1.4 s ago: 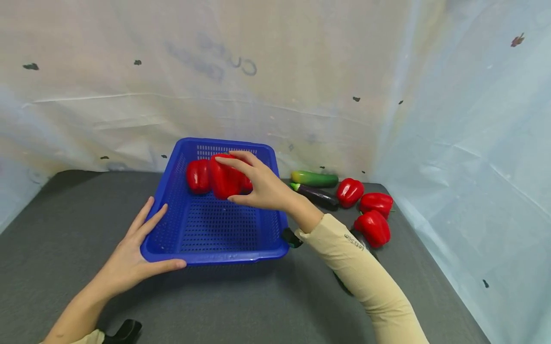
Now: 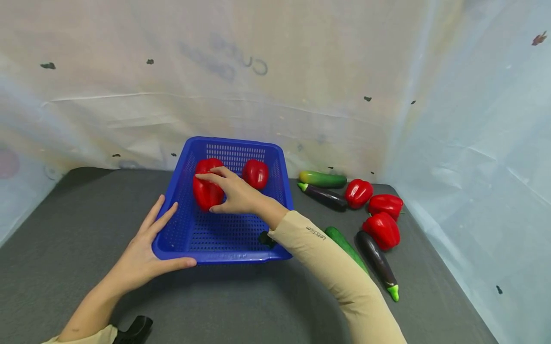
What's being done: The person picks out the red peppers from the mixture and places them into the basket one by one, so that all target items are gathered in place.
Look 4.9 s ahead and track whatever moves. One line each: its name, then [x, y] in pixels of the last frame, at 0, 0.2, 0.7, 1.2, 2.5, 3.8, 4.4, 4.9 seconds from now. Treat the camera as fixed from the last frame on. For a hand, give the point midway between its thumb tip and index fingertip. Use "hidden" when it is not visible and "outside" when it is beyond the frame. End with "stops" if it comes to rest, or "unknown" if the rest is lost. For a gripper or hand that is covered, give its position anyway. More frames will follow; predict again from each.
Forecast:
red bell pepper: [208, 192] [205, 195] [204, 203] stops
right hand: [198, 194] [196, 196] [193, 202] [194, 200] [197, 189] [209, 185] [225, 185] [242, 184]

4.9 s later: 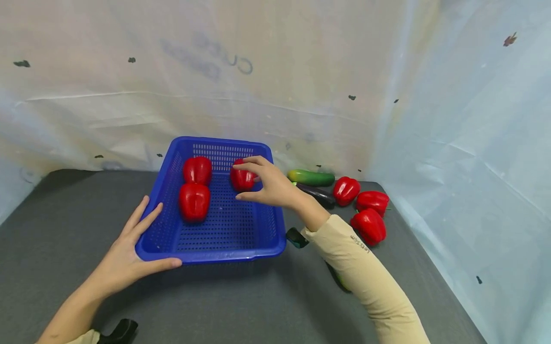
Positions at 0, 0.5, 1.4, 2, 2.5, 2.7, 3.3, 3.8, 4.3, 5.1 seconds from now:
right hand: [229, 183] [247, 184] [277, 190] [290, 198] [301, 205] [308, 207] [324, 215] [338, 221] [349, 224] [361, 227]

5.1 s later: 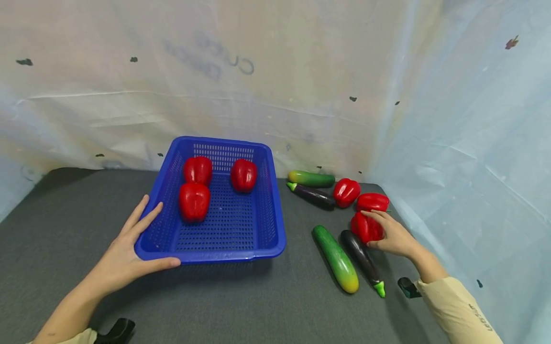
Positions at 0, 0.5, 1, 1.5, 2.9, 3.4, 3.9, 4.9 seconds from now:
red bell pepper: [368, 227] [366, 228] [366, 227] [361, 220] [332, 209] [323, 207] [315, 204] [294, 186]
right hand: [361, 229] [359, 228] [356, 229] [353, 222] [326, 213] [317, 210] [309, 209] [290, 192]

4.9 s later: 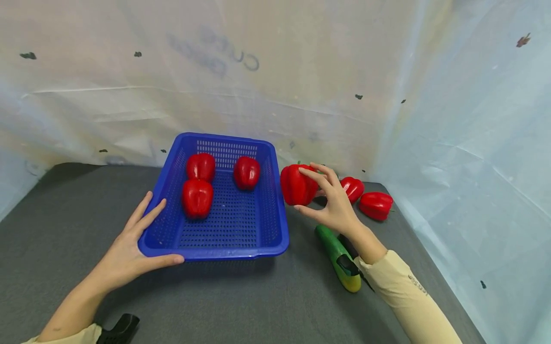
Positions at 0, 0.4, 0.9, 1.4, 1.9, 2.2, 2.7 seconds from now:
red bell pepper: [299, 184] [292, 177] [278, 173] [270, 180] [260, 184] [253, 185] [248, 189]
right hand: [294, 190] [286, 182] [272, 175] [258, 178] [249, 184] [241, 183] [235, 186]

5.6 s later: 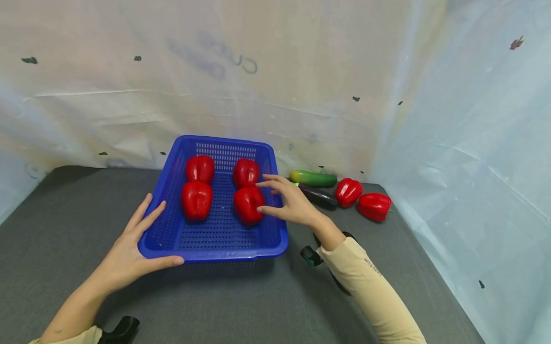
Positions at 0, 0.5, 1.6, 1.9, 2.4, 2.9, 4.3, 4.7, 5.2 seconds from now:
right hand: [252, 199] [262, 196] [298, 193] [308, 193] [322, 194] [332, 192] [340, 191] stops

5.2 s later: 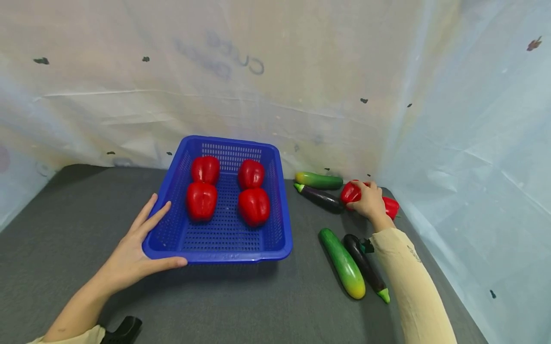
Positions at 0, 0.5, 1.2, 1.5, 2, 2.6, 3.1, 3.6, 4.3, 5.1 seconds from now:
red bell pepper: [354, 193] [353, 182] [342, 176] [336, 175] [328, 174] [312, 174] [300, 175] [287, 178] [256, 195] [226, 212]
right hand: [346, 194] [343, 184] [332, 180] [328, 180] [320, 179] [306, 178] [294, 181] [281, 184] [249, 200] [220, 217]

